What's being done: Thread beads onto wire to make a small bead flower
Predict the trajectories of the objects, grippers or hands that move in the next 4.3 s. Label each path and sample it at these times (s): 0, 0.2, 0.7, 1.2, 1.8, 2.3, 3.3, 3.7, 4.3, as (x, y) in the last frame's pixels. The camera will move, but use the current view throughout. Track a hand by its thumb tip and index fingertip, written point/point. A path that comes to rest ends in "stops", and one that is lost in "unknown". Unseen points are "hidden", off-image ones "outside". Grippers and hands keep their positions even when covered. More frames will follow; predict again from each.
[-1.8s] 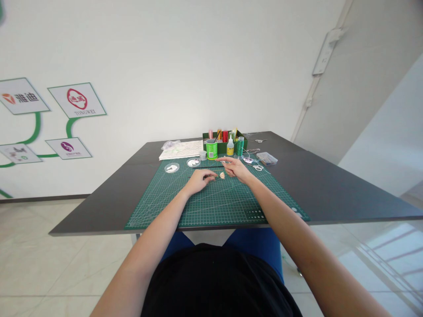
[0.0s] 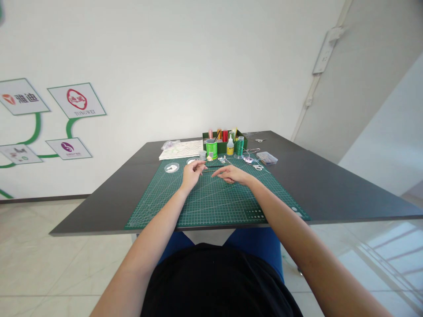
small pale pink flower on a wire stem: (209, 159) (206, 159) (210, 164) (217, 171) (221, 173) (220, 170) (217, 166) (215, 164) (208, 158)
left hand: (205, 165)/(206, 163) (203, 165)/(204, 162) (204, 170)/(207, 167) (210, 174)/(214, 173) (214, 177)/(218, 176) (215, 175)/(216, 174) (213, 171)/(214, 168) (212, 170)/(213, 167) (207, 166)/(207, 162)
right hand: (217, 177)/(212, 178) (218, 178)/(212, 179) (218, 179)/(211, 181) (220, 169)/(213, 168) (221, 166)/(214, 165) (221, 170)/(213, 168) (218, 174)/(212, 172) (218, 174)/(211, 171) (223, 164)/(220, 164)

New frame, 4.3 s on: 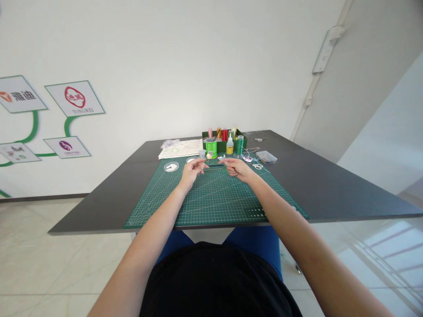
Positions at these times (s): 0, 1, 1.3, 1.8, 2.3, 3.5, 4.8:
small pale pink flower on a wire stem: (208, 157) (204, 155) (209, 159) (210, 159) (210, 163) (221, 176) (217, 164)
left hand: (206, 165)/(207, 161) (203, 163)/(203, 159) (207, 166)/(207, 162) (207, 166)/(208, 163) (205, 168)/(208, 165) (215, 179)/(218, 178) (213, 171)/(212, 170)
right hand: (222, 163)/(219, 163) (224, 163)/(224, 157) (217, 169)/(213, 156) (215, 169)/(210, 169) (214, 177)/(208, 176) (220, 164)/(214, 163) (217, 169)/(213, 169)

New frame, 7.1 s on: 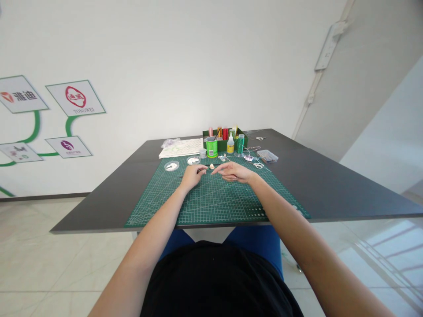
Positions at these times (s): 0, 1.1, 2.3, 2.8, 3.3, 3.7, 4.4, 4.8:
small pale pink flower on a wire stem: (211, 166) (219, 174) (221, 173) (221, 171) (219, 166) (217, 164) (213, 160) (212, 159)
left hand: (206, 171)/(209, 169) (214, 176)/(216, 176) (216, 177)/(216, 175) (216, 175)/(215, 174) (214, 172)/(213, 171) (213, 170)/(211, 169) (210, 166)/(208, 165) (208, 165)/(208, 162)
right hand: (219, 173)/(212, 175) (221, 163)/(213, 161) (221, 163)/(214, 161) (220, 164)/(214, 164) (218, 168)/(213, 167) (217, 170)/(213, 170) (217, 173)/(212, 173) (216, 172)/(213, 175)

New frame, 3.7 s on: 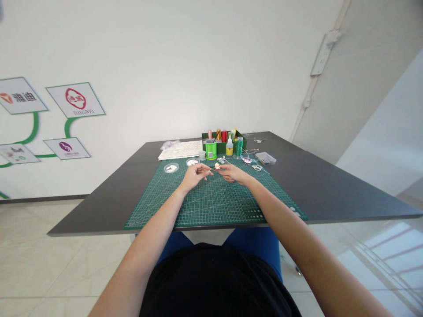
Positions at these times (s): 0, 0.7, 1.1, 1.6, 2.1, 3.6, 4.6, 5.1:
small pale pink flower on a wire stem: (216, 166) (212, 162) (211, 161) (211, 161) (210, 160) (194, 153) (210, 161) (213, 164)
left hand: (212, 172)/(210, 171) (209, 168)/(207, 167) (208, 167)/(208, 164) (207, 167)/(208, 164) (206, 166)/(207, 164) (192, 160)/(190, 156) (206, 167)/(207, 164) (209, 169)/(210, 167)
right hand: (216, 173)/(212, 172) (216, 175)/(211, 175) (215, 174)/(212, 177) (215, 176)/(215, 180) (216, 178)/(215, 182) (224, 165)/(221, 165) (211, 174)/(208, 160) (209, 174)/(207, 173)

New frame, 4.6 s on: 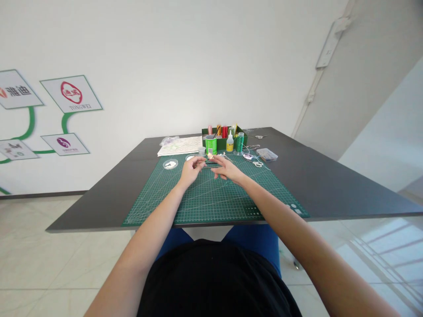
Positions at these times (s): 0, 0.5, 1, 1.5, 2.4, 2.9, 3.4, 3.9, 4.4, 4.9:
small pale pink flower on a wire stem: (210, 157) (213, 160) (208, 157) (209, 161) (218, 171) (221, 175) (222, 172) (219, 166) (213, 158) (204, 151)
left hand: (205, 163)/(206, 161) (208, 166)/(209, 164) (204, 165)/(205, 162) (204, 167)/(206, 166) (211, 175)/(213, 174) (214, 178)/(216, 177) (216, 177)/(216, 175) (214, 172)/(212, 170) (210, 167)/(207, 165) (203, 159)/(199, 159)
right hand: (211, 170)/(207, 156) (208, 171)/(206, 170) (210, 169)/(205, 169) (210, 171)/(205, 173) (214, 165)/(210, 167) (219, 161)/(212, 160) (219, 161)/(213, 162) (217, 165)/(213, 165) (216, 168)/(213, 169) (216, 172)/(212, 173)

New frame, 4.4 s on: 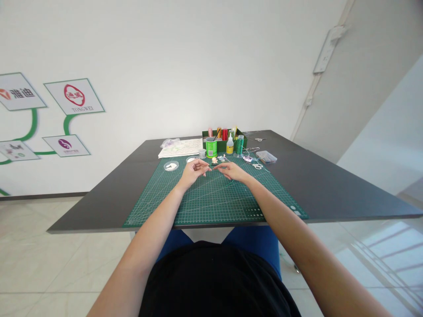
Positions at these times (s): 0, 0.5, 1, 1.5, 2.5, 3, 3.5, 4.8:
small pale pink flower on a wire stem: (213, 160) (204, 153) (201, 154) (204, 159) (210, 168) (216, 175) (220, 179) (219, 169)
left hand: (211, 168)/(207, 167) (203, 161)/(200, 161) (199, 160)/(196, 161) (199, 165)/(200, 165) (204, 172)/(206, 172) (208, 177)/(210, 178) (213, 182)/(215, 182) (215, 174)/(212, 173)
right hand: (217, 169)/(213, 170) (216, 174)/(212, 175) (215, 180)/(208, 181) (215, 184)/(208, 186) (215, 177)/(207, 180) (217, 172)/(208, 172) (218, 168)/(210, 168) (219, 168)/(213, 169)

